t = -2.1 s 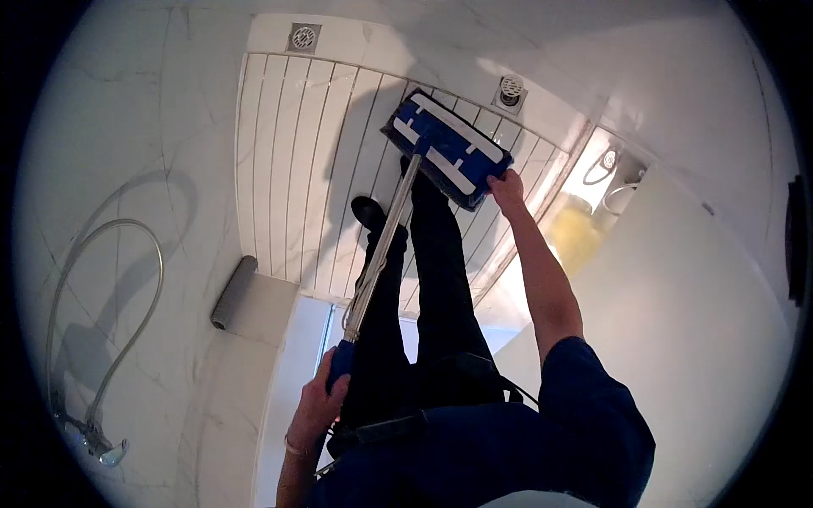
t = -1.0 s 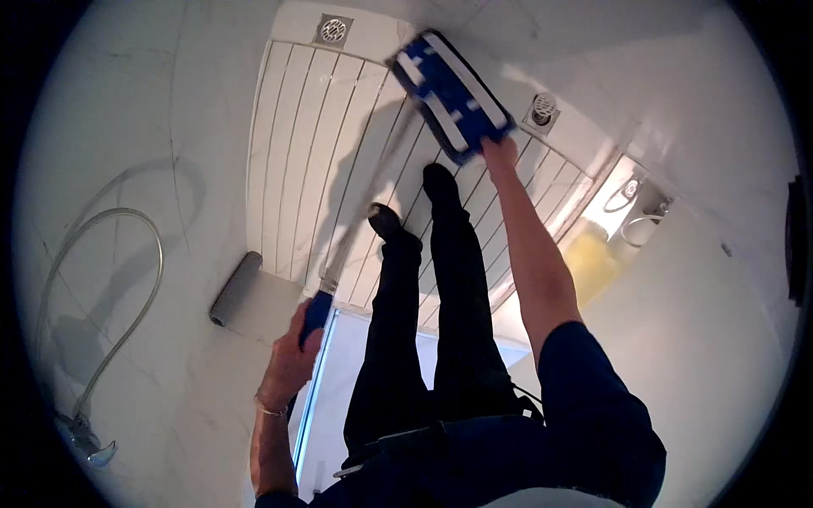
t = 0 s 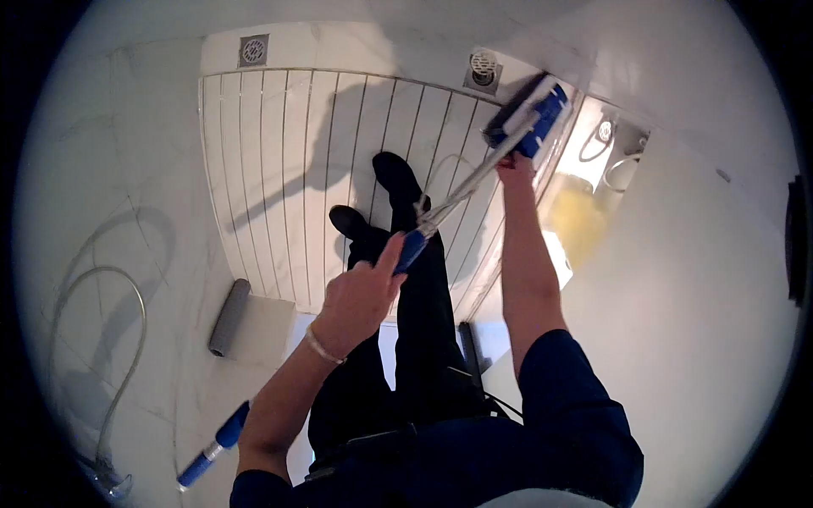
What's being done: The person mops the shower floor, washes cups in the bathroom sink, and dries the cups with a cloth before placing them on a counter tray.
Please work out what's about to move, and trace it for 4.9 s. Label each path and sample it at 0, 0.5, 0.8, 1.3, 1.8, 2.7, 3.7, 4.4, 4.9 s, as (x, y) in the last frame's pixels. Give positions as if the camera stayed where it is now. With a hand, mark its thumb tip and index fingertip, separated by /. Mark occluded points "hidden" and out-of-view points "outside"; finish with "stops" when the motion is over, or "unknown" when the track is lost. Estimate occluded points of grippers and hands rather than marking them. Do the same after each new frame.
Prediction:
blue and white flat mop: (518, 130) (481, 135) (409, 111) (457, 112) (491, 118) (483, 131) (260, 311) (245, 323) (245, 323)
left hand: (402, 281)/(400, 237) (329, 376)/(314, 332) (303, 400)/(279, 363) (341, 365)/(331, 332) (351, 391)/(337, 353) (352, 365)/(343, 334) (255, 449)/(245, 437) (359, 485)/(361, 482) unknown
right hand: (513, 149)/(513, 149) (481, 190)/(484, 190) (464, 150)/(470, 142) (512, 146)/(514, 144) (548, 156)/(559, 151) (521, 155)/(525, 158) (280, 360)/(279, 350) (262, 363)/(265, 368) unknown

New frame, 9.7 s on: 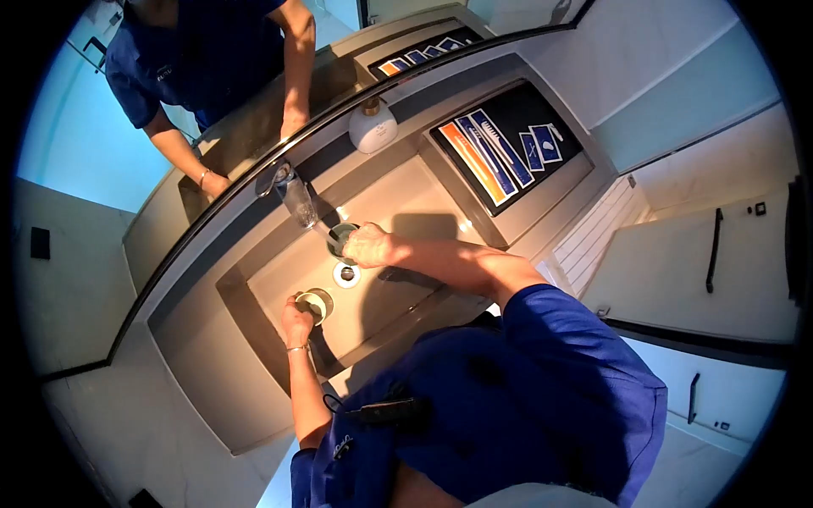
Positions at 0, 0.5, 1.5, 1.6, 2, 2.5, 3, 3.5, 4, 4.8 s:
dark green cup: (343, 240) (338, 258) (349, 245) (334, 251) (334, 245) (345, 250) (339, 242) (334, 243) (345, 228) (334, 236)
left hand: (303, 310)/(300, 294) (328, 239)/(335, 244) (320, 233)/(320, 232) (315, 236)/(329, 236) (311, 233)/(323, 235) (323, 236)/(337, 246) (308, 239)/(329, 240) (306, 240)/(323, 242) (330, 234)/(301, 230) (326, 255)/(294, 235)
right hand: (361, 256)/(360, 256) (331, 261)/(341, 266) (332, 232)/(328, 244) (333, 257)/(332, 255) (325, 251)/(327, 257) (339, 267)/(339, 264) (331, 268)/(340, 263) (324, 260)/(330, 262) (330, 208)/(330, 225) (322, 223)/(312, 245)

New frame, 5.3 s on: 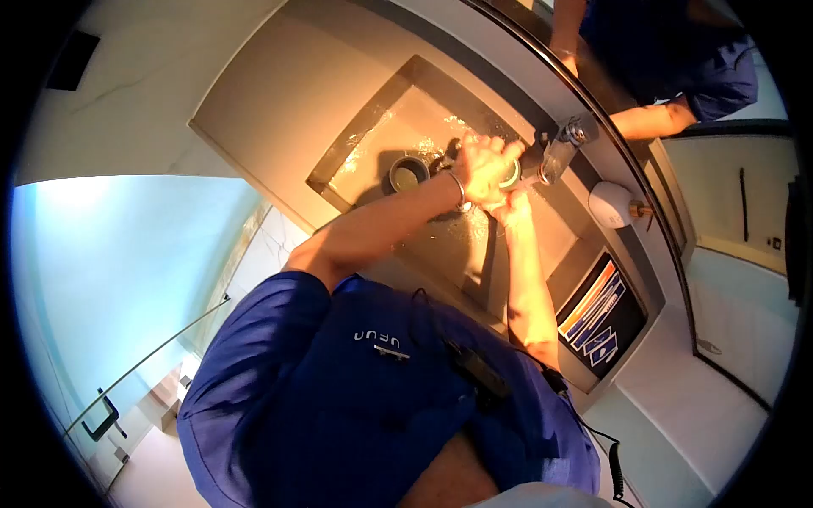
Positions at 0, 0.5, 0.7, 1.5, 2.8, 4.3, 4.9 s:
dark green cup: (504, 170) (483, 85) (480, 79) stops
cream cup: (408, 175) (410, 174) (441, 177) (493, 193) (499, 187) (426, 102) (367, 66)
left hand: (503, 195)/(516, 144) (475, 104)/(490, 60) (472, 96)/(489, 55) (496, 173)/(499, 181) (511, 175)/(503, 168) (437, 124)/(431, 81) (384, 89)/(355, 39)
right hand: (518, 170)/(495, 164) (413, 202)/(414, 191) (435, 204)/(438, 198) (495, 192)/(487, 191) (516, 186)/(505, 186) (522, 205)/(534, 191) (566, 149)/(602, 125)

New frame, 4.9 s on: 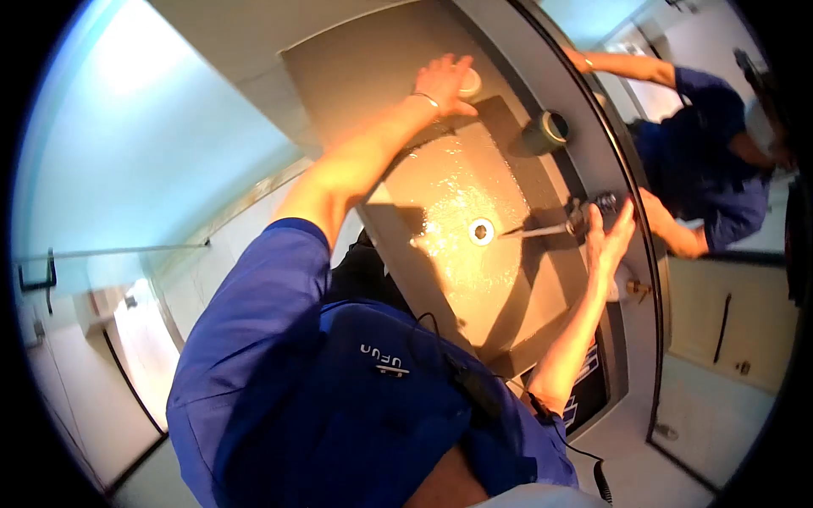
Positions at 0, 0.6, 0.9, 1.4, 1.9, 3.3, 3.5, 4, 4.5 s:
cream cup: (465, 84) (423, 109) stops
left hand: (471, 108)/(469, 58) (295, 290)/(288, 263) (206, 369)/(205, 367) (138, 360)/(144, 364) (101, 363)/(99, 368) (154, 428)/(155, 427) (151, 452)/(151, 450) (154, 460)/(157, 454) (163, 474)/(165, 470)
right hand: (596, 208)/(630, 197) (541, 214)/(567, 203) (378, 238)/(389, 228) (188, 268)/(191, 272) (100, 367)/(104, 372) (116, 419)/(115, 419) (127, 436)/(127, 436) (188, 493)/(195, 499) outside

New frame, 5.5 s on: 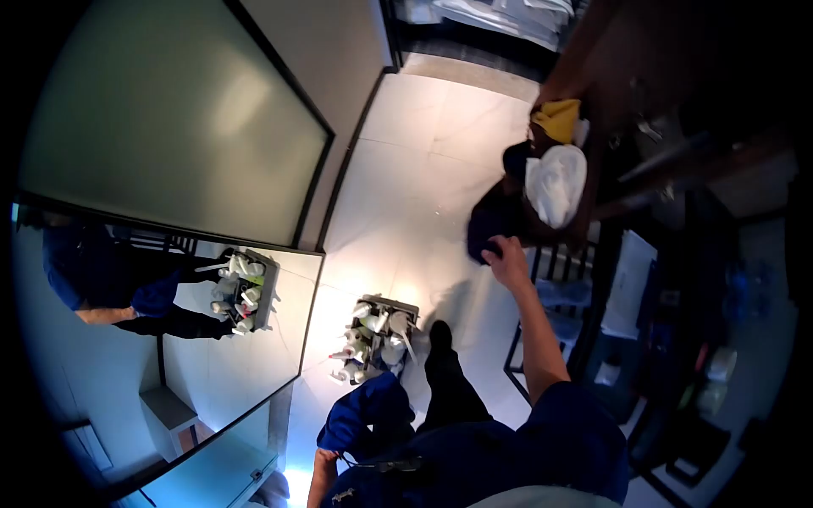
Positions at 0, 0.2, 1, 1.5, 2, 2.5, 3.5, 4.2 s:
blue cloth: (366, 413) (343, 428) (335, 493) outside outside (200, 459) (123, 369) (100, 343)
dark purple cloth: (492, 229) (470, 319) (333, 453) (288, 485) (202, 472) (156, 412) (54, 252) (65, 273)
white cloth: (555, 184) (555, 184) (314, 459) (261, 496) (192, 491) (134, 408) (50, 258) (59, 271)
left hand: (343, 414)/(346, 414) (332, 416)/(334, 415) (345, 496)/(343, 495) outside (269, 506)/(271, 504) (204, 454)/(206, 454) (127, 367)/(129, 369) (103, 344)/(105, 345)
right hand: (486, 252)/(495, 241) (510, 266)/(499, 258) (324, 380)/(328, 360) (255, 492)/(257, 489) (183, 478)/(184, 478) (133, 406)/(136, 406) (43, 250)/(44, 246) (59, 276)/(60, 277)

